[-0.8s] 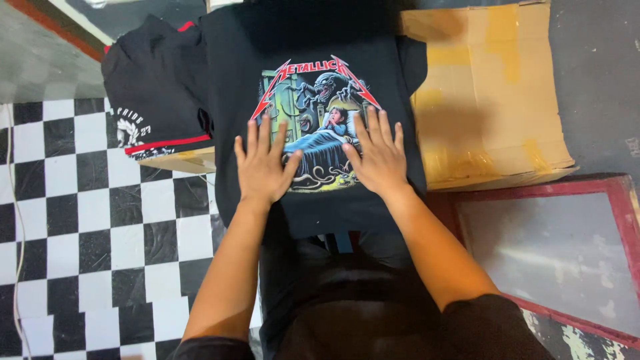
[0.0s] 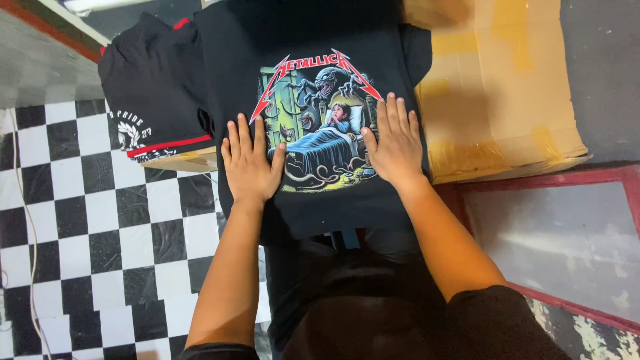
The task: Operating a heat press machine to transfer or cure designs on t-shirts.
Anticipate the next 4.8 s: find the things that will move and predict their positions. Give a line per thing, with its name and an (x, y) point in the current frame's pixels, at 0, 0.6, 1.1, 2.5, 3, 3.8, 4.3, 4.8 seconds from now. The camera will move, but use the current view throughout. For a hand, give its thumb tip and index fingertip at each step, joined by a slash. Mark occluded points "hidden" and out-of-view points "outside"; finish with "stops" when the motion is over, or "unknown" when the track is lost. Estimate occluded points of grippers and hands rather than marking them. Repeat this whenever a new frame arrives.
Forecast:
black Metallica t-shirt: (317, 118) (318, 121) (321, 125) (319, 124) (318, 123) (309, 76) (310, 89) (308, 86)
left hand: (282, 143)/(256, 117) (224, 151)/(212, 149) (215, 140)/(201, 140) (284, 185)/(266, 155) (253, 207)/(231, 186) (249, 160)/(221, 136) (299, 183)/(295, 143) (310, 178)/(295, 138)
right hand: (364, 128)/(382, 98) (403, 129)/(428, 120) (413, 122)/(426, 121) (355, 181)/(362, 146) (398, 188)/(412, 165) (387, 134)/(401, 110) (344, 169)/(349, 133) (338, 169)/(343, 134)

